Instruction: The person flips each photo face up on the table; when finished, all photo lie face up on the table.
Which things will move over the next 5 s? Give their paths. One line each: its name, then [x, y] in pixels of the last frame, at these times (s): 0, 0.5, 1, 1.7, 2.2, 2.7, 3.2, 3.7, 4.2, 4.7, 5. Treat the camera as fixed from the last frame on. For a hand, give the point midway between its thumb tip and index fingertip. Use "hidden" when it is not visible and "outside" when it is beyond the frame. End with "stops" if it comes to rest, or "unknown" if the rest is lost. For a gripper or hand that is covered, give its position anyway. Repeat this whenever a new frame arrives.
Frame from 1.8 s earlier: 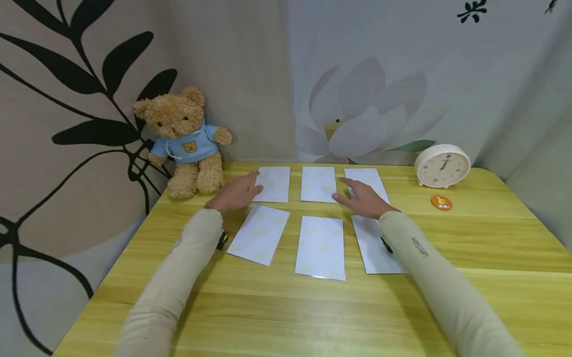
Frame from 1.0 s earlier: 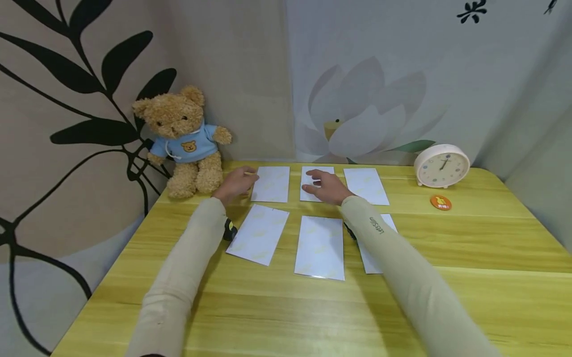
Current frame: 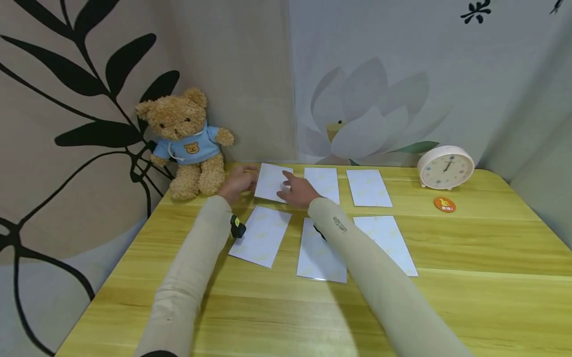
green foliage photo: [273, 183] [275, 178] [274, 173] [271, 171] [274, 171] [274, 173] [273, 180] [271, 184] stops
left hand: [253, 172] [262, 166] [268, 156] [272, 156] [273, 162] [265, 165] [260, 166] [259, 170] [275, 170] [300, 181] [302, 180]
right hand: [274, 182] [264, 170] [268, 159] [274, 158] [282, 161] [285, 164] [285, 172] [281, 175] [294, 174] [327, 178] [326, 182]

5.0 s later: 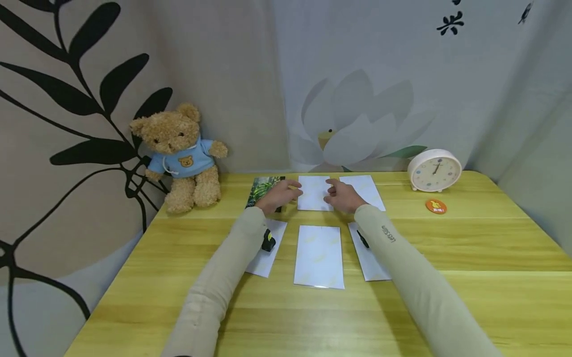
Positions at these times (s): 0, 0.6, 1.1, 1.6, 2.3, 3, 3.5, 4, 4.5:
sunflower photo: [316, 193] [312, 188] [311, 187] [307, 186] [307, 181] [310, 193] stops
left hand: [296, 188] [294, 176] [303, 173] [305, 171] [300, 174] [289, 183] [288, 187] [311, 181] [341, 187]
right hand: [319, 189] [304, 181] [302, 173] [307, 170] [320, 172] [321, 183] [316, 187] [327, 185] [363, 186]

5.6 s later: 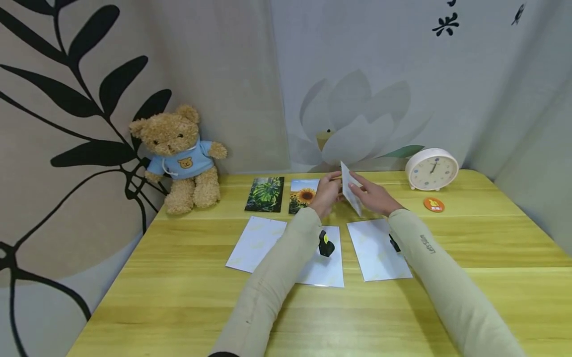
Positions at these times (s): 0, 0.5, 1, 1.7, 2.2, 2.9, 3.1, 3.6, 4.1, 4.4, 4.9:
left hand: [337, 175] [346, 171] [351, 171] [344, 177] [337, 180] [343, 189] [339, 184] [285, 189] [244, 223] [241, 234] [233, 218]
right hand: [344, 178] [345, 172] [354, 167] [367, 168] [373, 174] [369, 182] [369, 181] [356, 192] [301, 222] [271, 243] [261, 244]

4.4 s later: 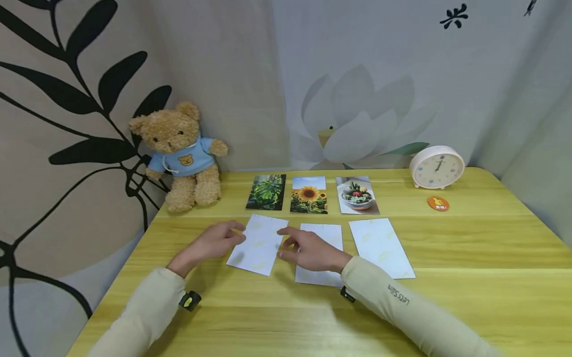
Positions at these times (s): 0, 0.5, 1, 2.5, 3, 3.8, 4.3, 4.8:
fruit tart photo: [258, 244] [257, 240] [258, 234] [263, 224] [249, 244] stops
left hand: [241, 233] [233, 217] [245, 215] [245, 223] [235, 230] [260, 229] [293, 244] [284, 232]
right hand: [272, 243] [262, 244] [254, 229] [276, 217] [262, 233] [277, 236] [322, 246] [302, 246]

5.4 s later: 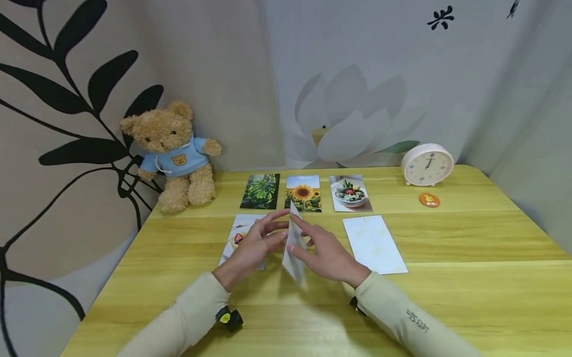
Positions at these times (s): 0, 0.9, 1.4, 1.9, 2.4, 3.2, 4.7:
croissant and coffee photo: [296, 245] [295, 236] [300, 232] [299, 246] stops
autumn leaf photo: [375, 244] [375, 244] [375, 244] [375, 244] [375, 244] [375, 244] [343, 234]
left hand: [284, 219] [293, 222] [287, 227] [288, 232] [287, 229] [347, 235] [344, 209]
right hand: [285, 230] [302, 222] [317, 223] [309, 233] [303, 233] [368, 233] [344, 213]

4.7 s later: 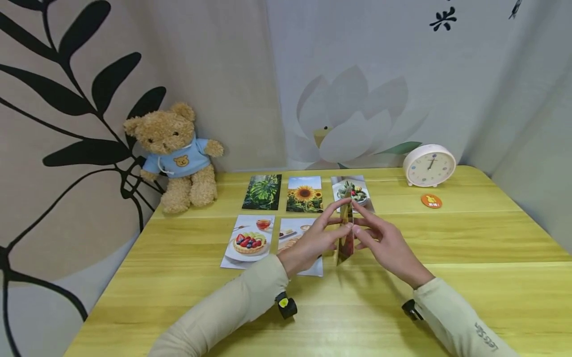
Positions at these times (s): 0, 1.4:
autumn leaf photo: [346, 233] [359, 245]
left hand: [346, 209] [347, 240]
right hand: [346, 213] [370, 237]

